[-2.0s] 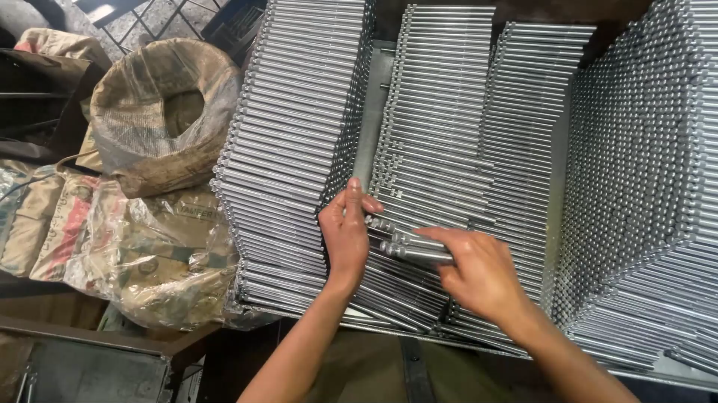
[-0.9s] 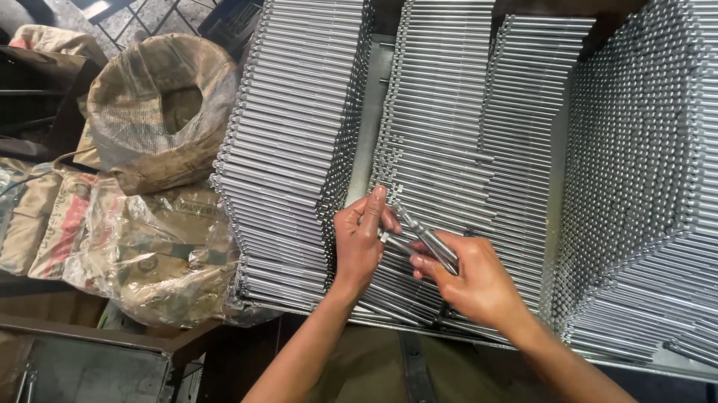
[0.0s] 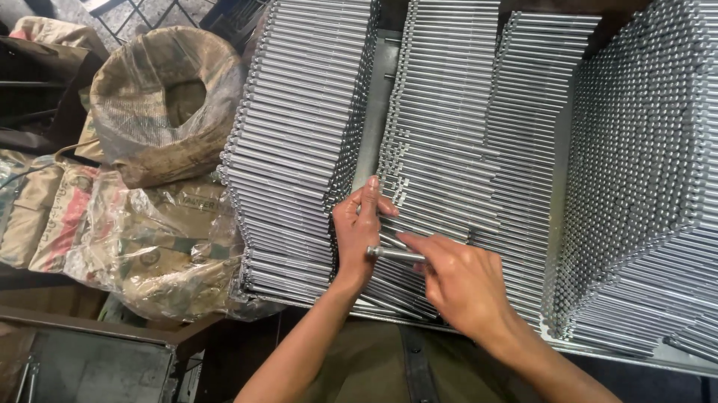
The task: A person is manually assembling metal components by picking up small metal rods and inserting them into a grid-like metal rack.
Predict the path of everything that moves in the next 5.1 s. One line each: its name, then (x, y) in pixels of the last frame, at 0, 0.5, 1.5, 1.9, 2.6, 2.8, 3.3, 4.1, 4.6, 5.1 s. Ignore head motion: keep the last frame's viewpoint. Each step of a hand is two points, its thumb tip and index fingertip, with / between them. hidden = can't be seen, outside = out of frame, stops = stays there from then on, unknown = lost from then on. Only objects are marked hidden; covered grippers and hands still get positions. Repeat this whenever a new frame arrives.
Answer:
small metal ring gauge: hidden hidden (364, 186) (370, 165) (388, 128) (391, 106) (399, 26) outside (412, 4) outside
bunch of steel rods: (406, 255) (410, 244) (438, 173) (441, 175) (455, 152) (459, 126) (459, 39) hidden hidden hidden
left hand: (372, 180)/(395, 211) (373, 183)/(391, 220) (384, 158)/(388, 174) (392, 158)/(379, 119) (414, 126)/(393, 94) (418, 105)/(395, 72) (425, 29)/(403, 1) outside (434, 8)/outside outside
right hand: (428, 264)/(402, 235) (430, 252)/(415, 240) (440, 170)/(431, 160) (422, 229)/(422, 177) (435, 201)/(422, 166) (436, 173)/(425, 128) (451, 86)/(444, 33) outside (449, 34)/(463, 1) (460, 13)/outside

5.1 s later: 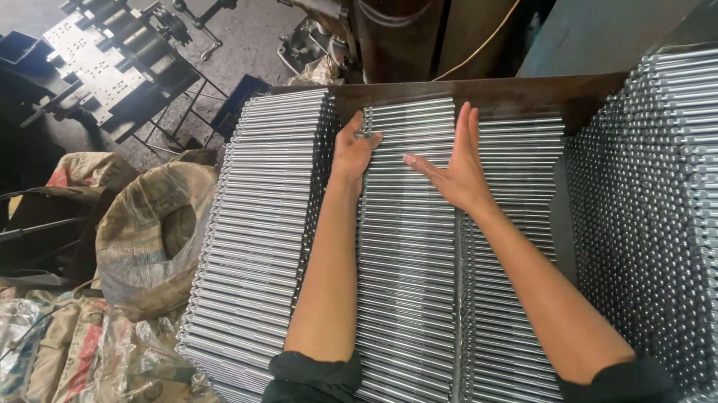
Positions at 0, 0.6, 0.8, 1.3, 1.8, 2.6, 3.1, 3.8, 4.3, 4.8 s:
small metal ring gauge: (359, 135) (368, 238) (372, 286) (359, 335) (354, 358) (355, 345) (335, 344) (345, 323) hidden hidden
bunch of steel rods: hidden hidden hidden (506, 188) (517, 196) (553, 360) (416, 308) (413, 359) (415, 326) (400, 344)
left hand: (380, 137)/(361, 116) (387, 174)/(389, 169) (361, 242)/(379, 272) (365, 296)/(370, 326) (362, 313)/(366, 349) (348, 307)/(374, 329) (320, 310)/(346, 331) (348, 282)/(355, 319) (340, 263)/(362, 283) (358, 281)/(367, 315)
right hand: (402, 160)/(465, 103) (498, 221)/(560, 190) (501, 211)/(561, 178) (468, 219)/(461, 181) (495, 186)/(509, 180) (544, 345)/(516, 316) (379, 309)/(381, 298) (394, 392)/(413, 359) (444, 353)/(421, 316) (428, 378)/(415, 345)

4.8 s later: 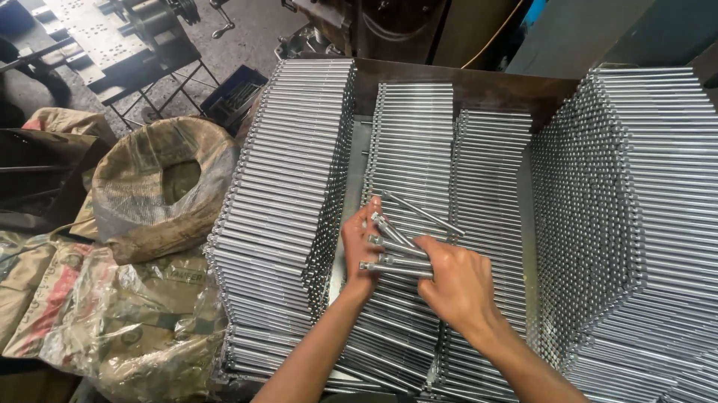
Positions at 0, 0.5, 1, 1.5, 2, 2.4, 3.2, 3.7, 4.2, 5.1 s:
bunch of steel rods: (406, 252) (415, 261) (420, 271) (404, 277) (408, 278) (406, 290) (395, 290) (400, 288) (389, 303) (376, 323)
left hand: (375, 201)/(383, 225) (361, 208)/(379, 237) (362, 210)/(378, 238) (355, 220)/(370, 254) (344, 234)/(363, 264) (359, 237)/(370, 271) (371, 251)/(381, 281) (394, 250)/(400, 277) (377, 266)/(398, 298) (341, 267)/(360, 300)
right hand: (428, 276)/(418, 253) (438, 281)/(416, 263) (434, 297)/(417, 271) (409, 302)/(408, 297) (436, 296)/(419, 270) (402, 318)/(392, 310) (396, 315)/(389, 312) (419, 305)/(411, 288) (393, 321)/(389, 321) (393, 334)/(382, 321)

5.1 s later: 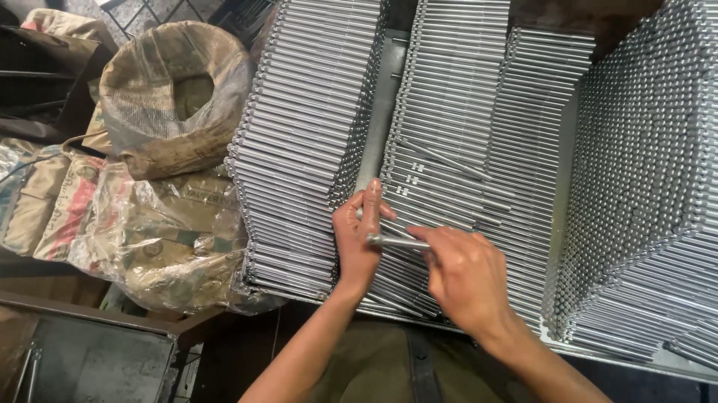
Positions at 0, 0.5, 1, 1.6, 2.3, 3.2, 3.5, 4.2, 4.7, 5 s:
small metal ring gauge: (360, 213) (350, 214) (348, 208) (391, 130) (412, 59) (438, 86) (434, 122) (410, 173) (405, 164) hidden
bunch of steel rods: (406, 242) (417, 223) (437, 199) (454, 131) hidden hidden hidden hidden hidden hidden
bunch of steel rods: hidden hidden hidden hidden hidden (530, 84) (532, 85) (555, 188) (471, 179) (458, 156)
left hand: (375, 180)/(392, 217) (362, 184)/(383, 208) (365, 175)/(378, 205) (412, 126)/(398, 92) (435, 55)/(421, 24) (439, 51)/(442, 79) (434, 86)/(445, 116) (404, 135)/(422, 165) (413, 121)/(416, 161) (410, 115)/(424, 150)
right hand: (424, 254)/(412, 240) (417, 247)/(407, 233) (437, 223)/(432, 205) (446, 155)/(442, 121) (467, 67)/(519, 29) (486, 98)/(496, 73) (486, 107)/(500, 78) (516, 180)/(524, 177) (448, 204)/(447, 207) (439, 180)/(437, 182)

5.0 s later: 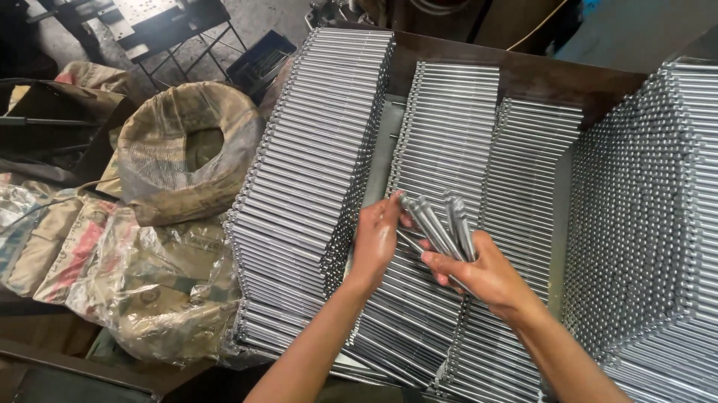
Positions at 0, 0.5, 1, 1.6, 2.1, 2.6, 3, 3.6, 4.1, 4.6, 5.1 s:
bunch of steel rods: (442, 235) (441, 206) (429, 232) (470, 241) (450, 244) (432, 251) (430, 269) (430, 257) (423, 250) (422, 263) (430, 263)
left hand: (397, 191)/(411, 224) (373, 162)/(398, 181) (386, 178)/(402, 210) (371, 158)/(404, 198) (406, 184)/(416, 226) (383, 196)/(405, 202) (392, 208)/(405, 240) (368, 197)/(395, 217) (375, 204)/(398, 233) (400, 213)/(416, 250) (387, 208)/(398, 247)
right hand: (422, 258)/(422, 259) (468, 230)/(451, 194) (451, 259)/(439, 235) (495, 260)/(476, 235) (443, 267)/(437, 256) (472, 270)/(434, 230) (429, 284)/(417, 279) (454, 275)/(431, 250) (448, 269)/(433, 250) (427, 279)/(413, 267) (421, 278)/(412, 265)

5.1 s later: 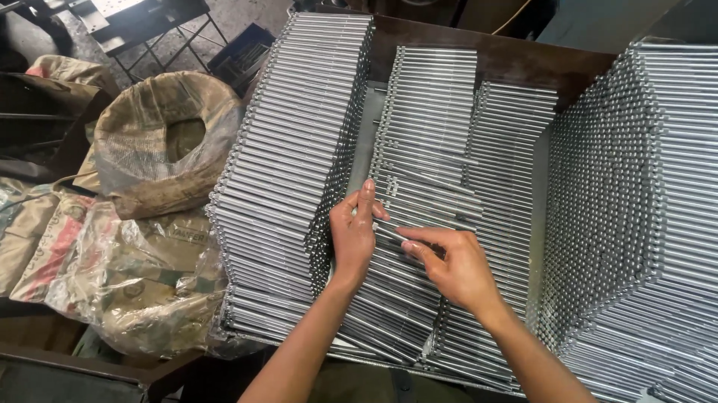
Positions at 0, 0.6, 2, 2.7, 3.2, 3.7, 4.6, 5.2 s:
small metal ring gauge: hidden hidden (373, 150) (375, 147) (379, 135) (364, 128) (368, 123) (371, 138)
bunch of steel rods: (413, 233) (427, 205) hidden hidden hidden hidden hidden hidden
single steel rod: hidden hidden hidden (431, 146) (435, 126) (441, 119) (436, 109) hidden
left hand: (369, 180)/(382, 218) (352, 170)/(376, 204) (394, 144)/(381, 116) (392, 142)/(383, 124) (399, 117)/(394, 106) (393, 114)/(388, 100) (396, 104)/(392, 86) (385, 134)/(376, 113)
right hand: (405, 247)/(396, 236) (425, 222)/(419, 201) (442, 155)/(486, 120) (458, 150)/(469, 141) (464, 142)/(475, 129) (482, 132)/(485, 116) (485, 121)/(486, 116) (465, 137)/(472, 138)

